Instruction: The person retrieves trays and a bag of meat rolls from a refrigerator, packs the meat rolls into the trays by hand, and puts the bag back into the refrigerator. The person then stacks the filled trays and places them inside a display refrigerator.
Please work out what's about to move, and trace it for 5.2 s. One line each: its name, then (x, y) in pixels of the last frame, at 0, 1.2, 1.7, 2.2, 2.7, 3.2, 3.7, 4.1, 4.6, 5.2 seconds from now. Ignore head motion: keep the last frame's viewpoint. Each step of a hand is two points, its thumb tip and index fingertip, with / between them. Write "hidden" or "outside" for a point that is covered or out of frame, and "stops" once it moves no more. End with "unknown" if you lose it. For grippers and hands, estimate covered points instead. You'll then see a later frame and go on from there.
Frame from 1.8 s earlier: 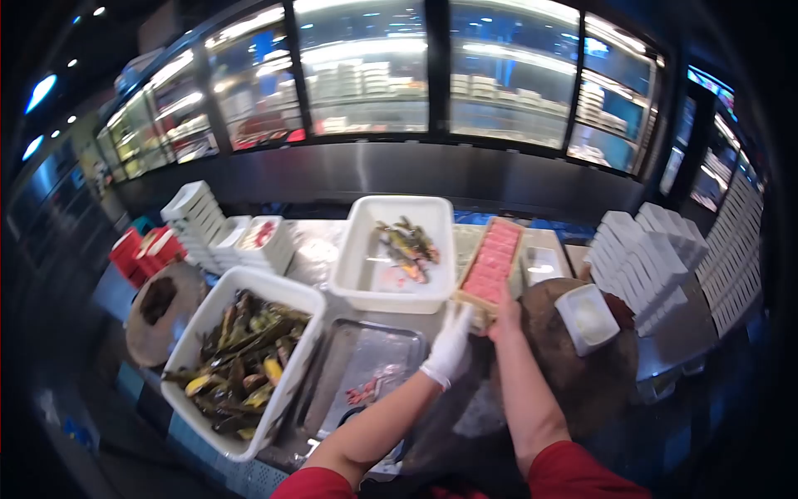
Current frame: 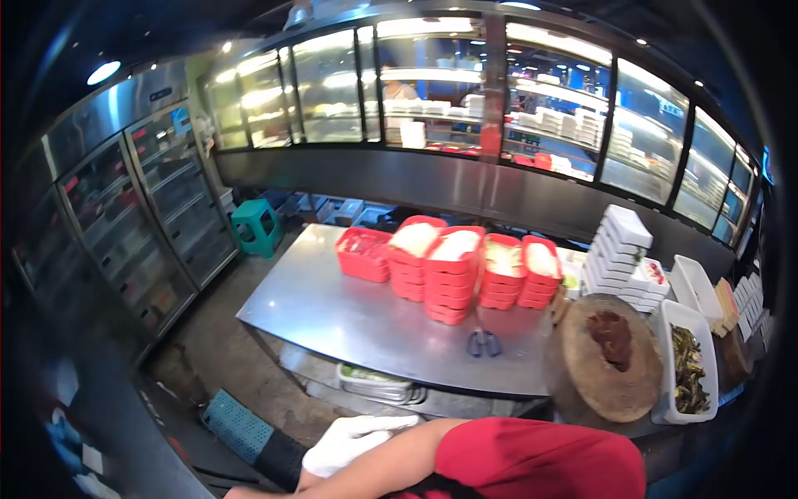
black-framed sliding glass fridge door: (646, 131) (646, 131) (646, 131) (646, 131) (646, 131) (646, 131) (646, 131) (644, 134) (645, 147) (673, 169)
left hand: (375, 437)/(387, 421) (194, 251)/(196, 246) (217, 134)/(223, 128) (299, 111)/(307, 107) (380, 106)/(387, 104) (455, 113)/(461, 114) (564, 141)/(570, 142) (610, 163)/(608, 161) (618, 168)/(613, 161) (652, 178)/(647, 168)
right hand: outside (247, 245)/(252, 243) (256, 140)/(264, 124) (274, 114)/(278, 100) (312, 133)/(313, 118) (418, 105)/(424, 94) (557, 179)/(559, 179) (605, 214)/(606, 217) (634, 209)/(632, 210) (642, 222)/(640, 224)

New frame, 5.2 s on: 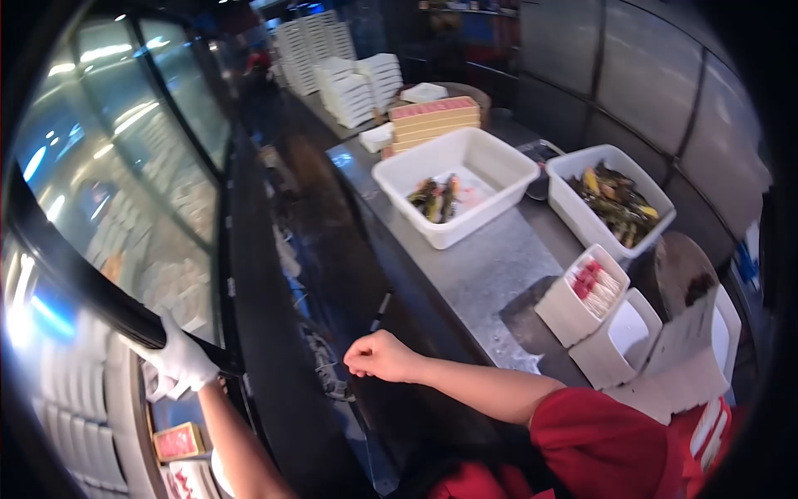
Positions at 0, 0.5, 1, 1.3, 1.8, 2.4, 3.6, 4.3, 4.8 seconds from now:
stack of wooden meat roll trays: (434, 115) (434, 115) (434, 115) (434, 115) (430, 118) (416, 98) (175, 361) (172, 400) (163, 365)
white plastic tub with a few fish: (456, 185) (456, 185) (466, 196) stops
black-framed sliding glass fridge door: (118, 212) (155, 148) (155, 163) stops
left hand: (160, 311)/(125, 324) (177, 231)/(141, 243) (389, 189)/(380, 185) (373, 141)/(375, 155) (384, 123)/(395, 128) (368, 102)/(378, 100) (154, 392)/(163, 369) (152, 402)/(159, 404) (211, 275)/(221, 279)
right hand: (347, 360)/(351, 369) (408, 233)/(418, 226) (471, 270)/(489, 261) (469, 133)/(475, 136) (469, 97)/(459, 107) (465, 83)/(454, 88) (160, 329)/(173, 339) (174, 403)/(182, 403) (359, 118)/(366, 126)

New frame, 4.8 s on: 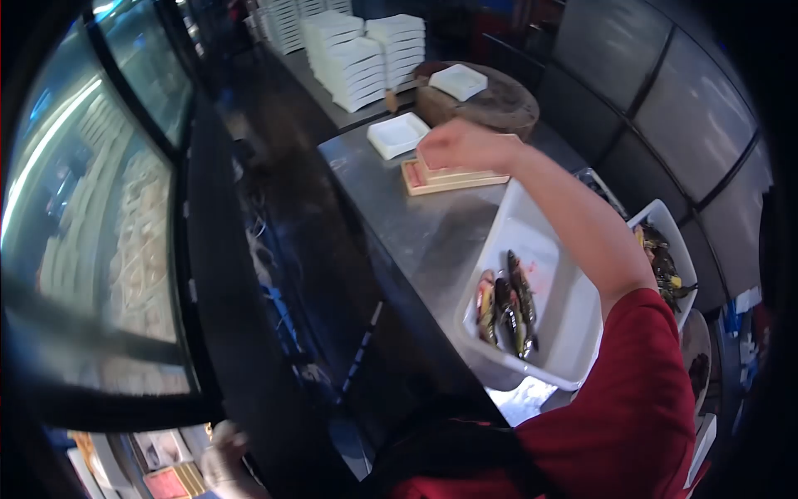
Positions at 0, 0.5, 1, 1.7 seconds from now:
stack of wooden meat roll trays: (459, 175) (465, 166) (464, 159) (436, 169)
left hand: (212, 440)/(221, 426) (410, 162)/(420, 165) (428, 133)/(398, 135) (360, 177)/(378, 177)
right hand: (422, 161)/(426, 171) (514, 156)/(518, 160) (522, 143)/(511, 155) (477, 108)/(460, 124)

